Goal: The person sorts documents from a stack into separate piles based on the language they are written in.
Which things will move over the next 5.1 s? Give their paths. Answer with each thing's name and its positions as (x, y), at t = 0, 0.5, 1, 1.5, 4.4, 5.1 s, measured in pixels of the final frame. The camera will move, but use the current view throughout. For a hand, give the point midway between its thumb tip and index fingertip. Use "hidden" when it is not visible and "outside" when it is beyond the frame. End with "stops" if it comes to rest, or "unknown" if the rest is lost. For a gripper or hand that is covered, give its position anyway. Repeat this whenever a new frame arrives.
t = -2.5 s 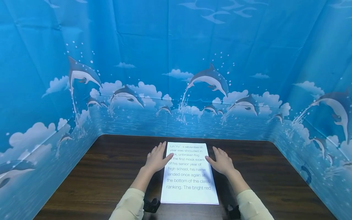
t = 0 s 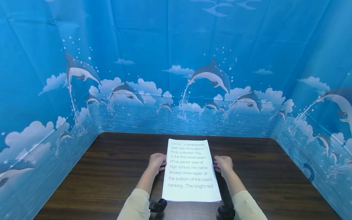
white sheet with English text: (190, 167) (190, 172) (190, 172) (193, 166) (241, 177) (241, 175)
left hand: (161, 156) (165, 163) (163, 165) (166, 160) (216, 170) (215, 168)
right hand: (213, 157) (207, 163) (207, 165) (211, 161) (260, 172) (262, 172)

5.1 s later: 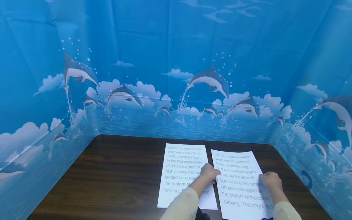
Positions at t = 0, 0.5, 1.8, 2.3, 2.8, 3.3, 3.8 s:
left hand: (213, 174) (201, 162) (160, 161) (158, 165) (160, 166) (159, 166) (157, 161)

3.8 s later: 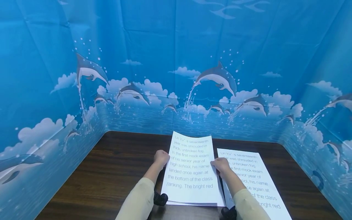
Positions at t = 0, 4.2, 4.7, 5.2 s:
white sheet with English text: (191, 166) (247, 180) stops
left hand: (164, 157) (216, 169) (209, 162) (196, 154)
right hand: (208, 163) (271, 178) unknown

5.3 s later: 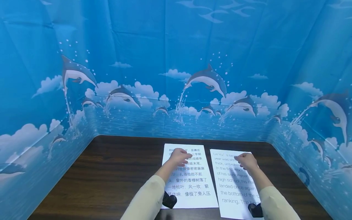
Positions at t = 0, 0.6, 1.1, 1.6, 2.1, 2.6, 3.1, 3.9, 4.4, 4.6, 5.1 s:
white sheet with Chinese text: (186, 172) (186, 172) (186, 172) (186, 172) (186, 173) (186, 173) (186, 174) (179, 166) (170, 160) (166, 160) (155, 160)
left hand: (185, 154) (166, 153) (157, 161) (156, 165) (157, 165) (158, 165) (160, 165) (150, 160) (141, 154) (136, 154) (124, 154)
right hand: (233, 158) (216, 155) (209, 162) (207, 166) (206, 166) (204, 168) (203, 168) (197, 161) (188, 156) (184, 156) (173, 156)

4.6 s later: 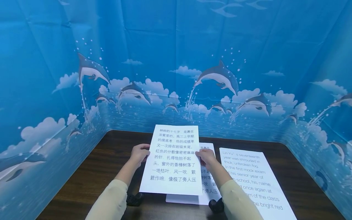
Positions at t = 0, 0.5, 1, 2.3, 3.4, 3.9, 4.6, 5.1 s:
white sheet with Chinese text: (174, 156) (164, 156) (155, 159) (144, 169) stops
left hand: (146, 149) (135, 149) (126, 151) (116, 160) unknown
right hand: (192, 153) (182, 153) (173, 156) (162, 164) (167, 160) (186, 151) (203, 152) (214, 154)

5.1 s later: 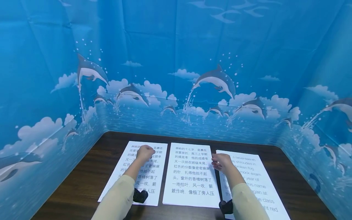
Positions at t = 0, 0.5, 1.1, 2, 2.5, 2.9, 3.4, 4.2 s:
white sheet with Chinese text: (191, 172) (191, 172) (191, 172) (192, 173) (191, 173) (190, 172) (188, 164) (174, 157)
left hand: (149, 151) (157, 156) (163, 163) (165, 164) (165, 167) (163, 166) (161, 160) (146, 151)
right hand: (211, 156) (217, 162) (214, 167) (211, 168) (208, 170) (208, 169) (205, 163) (191, 153)

